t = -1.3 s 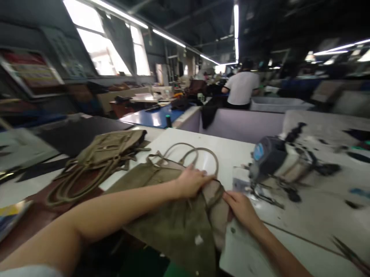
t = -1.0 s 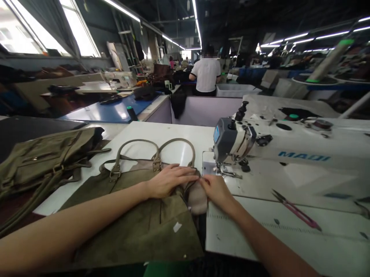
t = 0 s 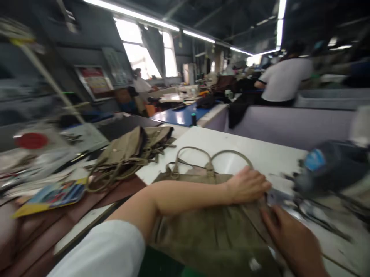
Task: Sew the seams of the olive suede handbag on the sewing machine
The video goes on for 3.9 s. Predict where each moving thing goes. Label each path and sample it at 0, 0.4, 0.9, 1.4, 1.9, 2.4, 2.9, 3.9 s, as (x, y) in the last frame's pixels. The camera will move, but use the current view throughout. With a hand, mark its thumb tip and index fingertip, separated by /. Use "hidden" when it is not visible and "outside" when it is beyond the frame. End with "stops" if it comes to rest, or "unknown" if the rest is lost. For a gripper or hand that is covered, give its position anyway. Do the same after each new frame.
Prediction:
olive suede handbag: (208, 227) (200, 206) (197, 211) (198, 215) (200, 214) (199, 215) (194, 216) (218, 197)
left hand: (262, 188)/(262, 186) (257, 191)/(271, 183) (266, 199)/(269, 186) (266, 202)/(261, 199) (269, 206)/(258, 192) (268, 202)/(257, 192) (263, 201)/(257, 196) (286, 198)/(282, 194)
right hand: (259, 210)/(265, 218) (288, 271)/(268, 246) (272, 260)/(269, 228) (290, 259)/(271, 242) (277, 263)/(259, 250) outside/(260, 254) outside/(259, 264) (309, 274)/(283, 253)

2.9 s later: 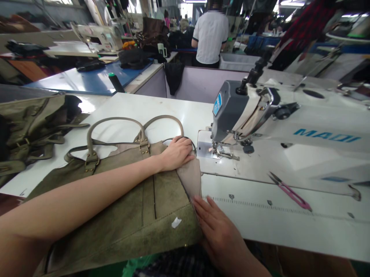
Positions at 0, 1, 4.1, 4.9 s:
olive suede handbag: (119, 208) (149, 172) (159, 150) (152, 167)
left hand: (194, 157)/(190, 154) (209, 147)/(207, 145) (179, 141)/(182, 143) (178, 191)/(205, 190)
right hand: (205, 230)/(188, 211) (217, 198)/(205, 192) unknown

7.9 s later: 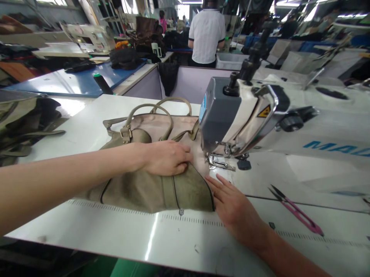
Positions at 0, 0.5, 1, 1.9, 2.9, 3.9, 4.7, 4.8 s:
olive suede handbag: (150, 163) (139, 173) (129, 191) (132, 198) (126, 211) (136, 199) (137, 198) (140, 192)
left hand: (187, 166)/(188, 167) (189, 203)/(191, 195) (181, 192)/(198, 185) (174, 199)/(202, 188) unknown
right hand: (214, 198)/(201, 193) (211, 197)/(197, 182) (214, 205)/(194, 195) (219, 213)/(199, 203) (221, 215)/(201, 208) (207, 216)/(188, 214) (208, 211)/(195, 208) (211, 205)/(198, 203)

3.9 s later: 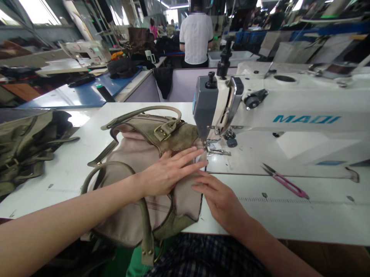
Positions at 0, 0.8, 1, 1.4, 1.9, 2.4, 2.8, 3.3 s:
olive suede handbag: (147, 181) (148, 181) (150, 177) (153, 172) (153, 159) stops
left hand: (172, 175)/(203, 162) (178, 181)/(198, 170) (178, 176)/(201, 164) (180, 168)/(200, 162) (182, 155)/(201, 151) (194, 222)/(190, 204) (177, 224)/(191, 195) (184, 208)/(195, 199)
right hand: (207, 189)/(191, 189) (207, 184)/(196, 185) (209, 180)/(198, 181) (211, 180)/(200, 179) (207, 173)/(198, 172) (201, 197)/(192, 196) (204, 203)/(194, 204) (208, 196)/(197, 193)

